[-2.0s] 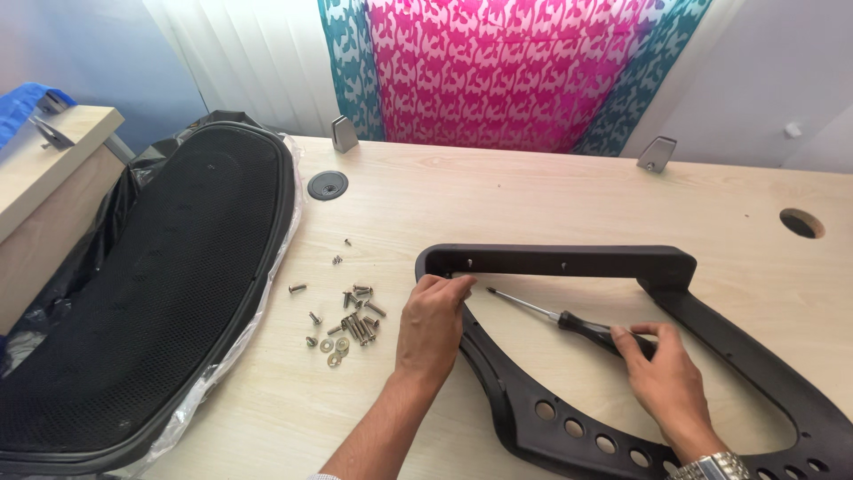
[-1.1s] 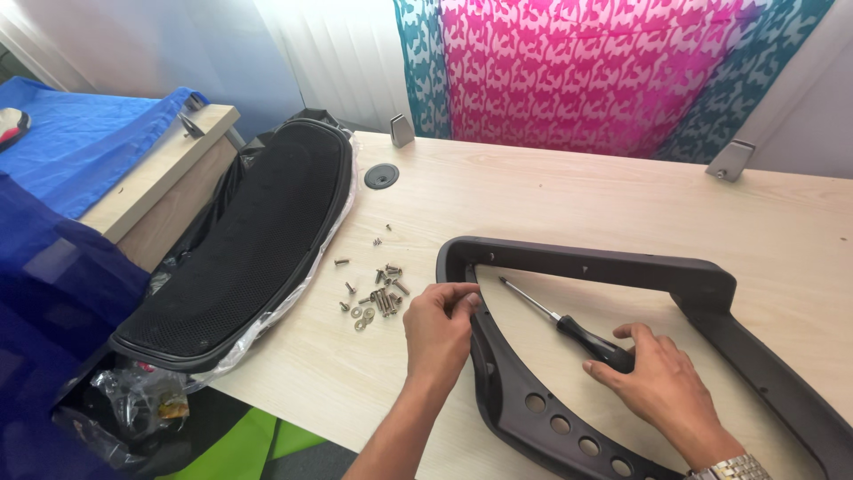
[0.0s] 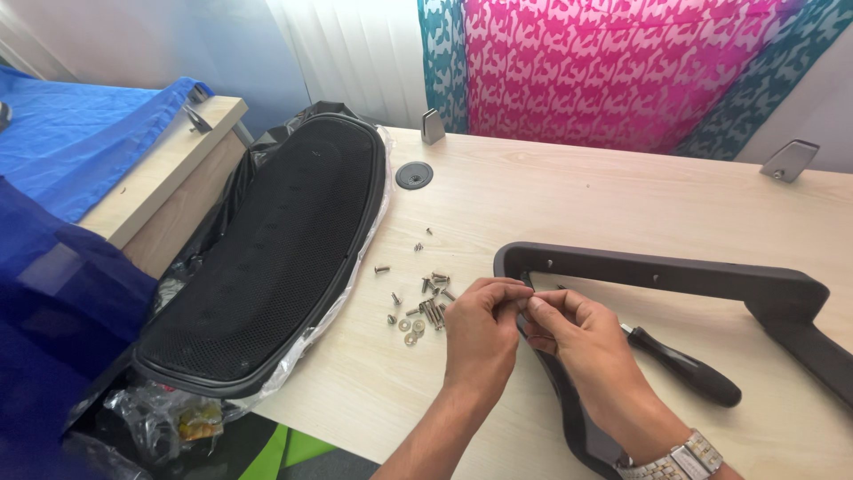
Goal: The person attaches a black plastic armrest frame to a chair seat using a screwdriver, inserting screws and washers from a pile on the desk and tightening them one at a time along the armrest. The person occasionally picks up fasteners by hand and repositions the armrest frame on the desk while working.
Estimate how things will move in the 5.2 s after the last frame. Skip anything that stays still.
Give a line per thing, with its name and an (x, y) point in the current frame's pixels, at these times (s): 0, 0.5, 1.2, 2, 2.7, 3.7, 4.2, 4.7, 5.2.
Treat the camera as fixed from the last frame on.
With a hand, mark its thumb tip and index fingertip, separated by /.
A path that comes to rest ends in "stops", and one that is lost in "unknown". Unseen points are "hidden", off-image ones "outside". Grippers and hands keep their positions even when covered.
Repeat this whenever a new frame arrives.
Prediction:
black-handled screwdriver: (653, 347) (653, 347) (653, 347) (653, 347) (653, 347) (629, 343) (610, 254) (541, 235) (549, 232)
black plastic armrest frame: (570, 400) (570, 400) (570, 400) (570, 400) (573, 394) (589, 411) (589, 409) stops
small metal screw: (528, 299) (463, 268) (410, 242) (417, 251) stops
left hand: (515, 297)/(530, 293) (476, 263)/(481, 259) (408, 247)/(412, 244) (412, 254)/(416, 253) (464, 257)/(459, 250) (493, 267)/(518, 288) (490, 266)/(522, 289) (499, 272)/(534, 300) (503, 275)/(536, 300)
right hand: (538, 300)/(523, 307) (492, 286)/(497, 274) (506, 321)/(507, 312) (507, 319)/(513, 315) (540, 373)/(540, 321) (657, 390)/(660, 354) (605, 227)/(609, 221) (530, 207)/(545, 204) (534, 203)/(553, 198)

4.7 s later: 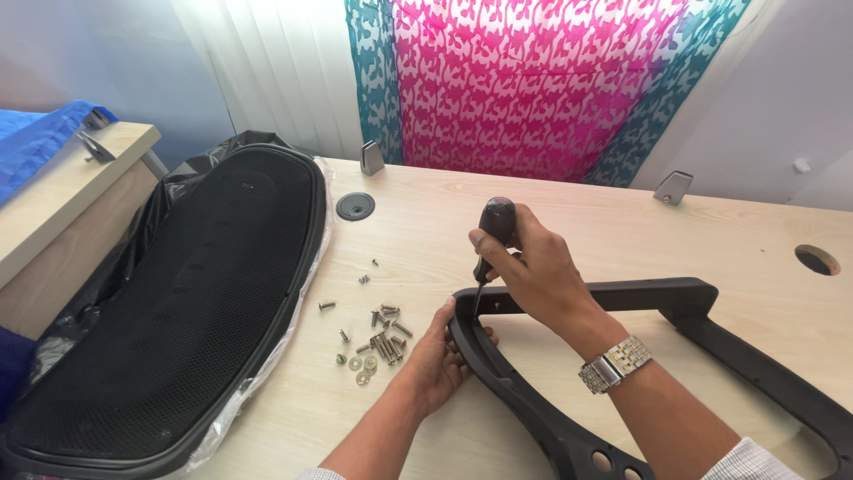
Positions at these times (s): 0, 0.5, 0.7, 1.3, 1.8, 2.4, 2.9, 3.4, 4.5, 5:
right hand: (475, 234)/(487, 231) (478, 230)/(493, 224) (477, 236)/(493, 195) (470, 234)/(456, 207) (474, 231)/(461, 210) (469, 231)/(476, 205) (470, 224)/(472, 205) (482, 222)/(481, 196) (468, 219)/(483, 199) (475, 222)/(481, 208)

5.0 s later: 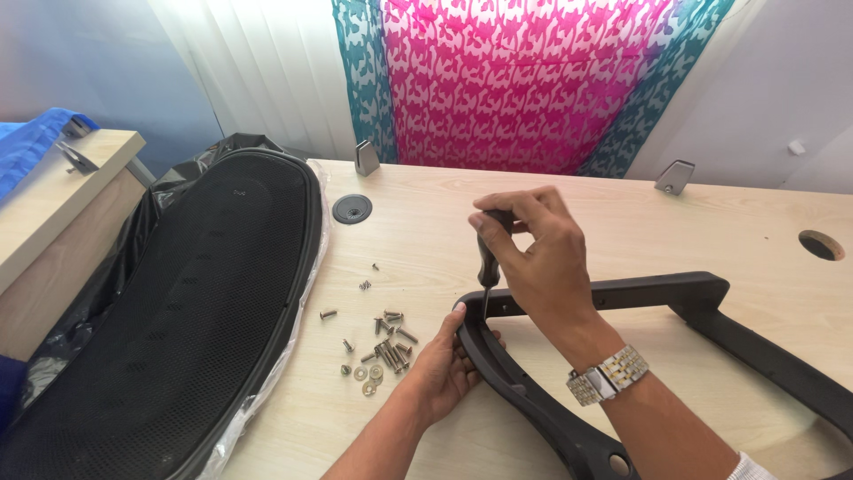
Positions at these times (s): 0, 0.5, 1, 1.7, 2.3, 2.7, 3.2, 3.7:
left hand: (455, 307)/(489, 329) (458, 306)/(491, 330) (456, 305)/(491, 331) (466, 308)/(491, 331) (468, 309)/(492, 331) (469, 310)/(491, 333) (470, 314)/(490, 333) (488, 336)/(485, 332)
right hand: (478, 222)/(483, 207) (484, 214)/(485, 197) (492, 212)/(486, 198) (484, 214)/(475, 197) (471, 217)/(477, 198) (482, 215)/(480, 199) (469, 230)/(458, 211) (492, 217)/(489, 186)

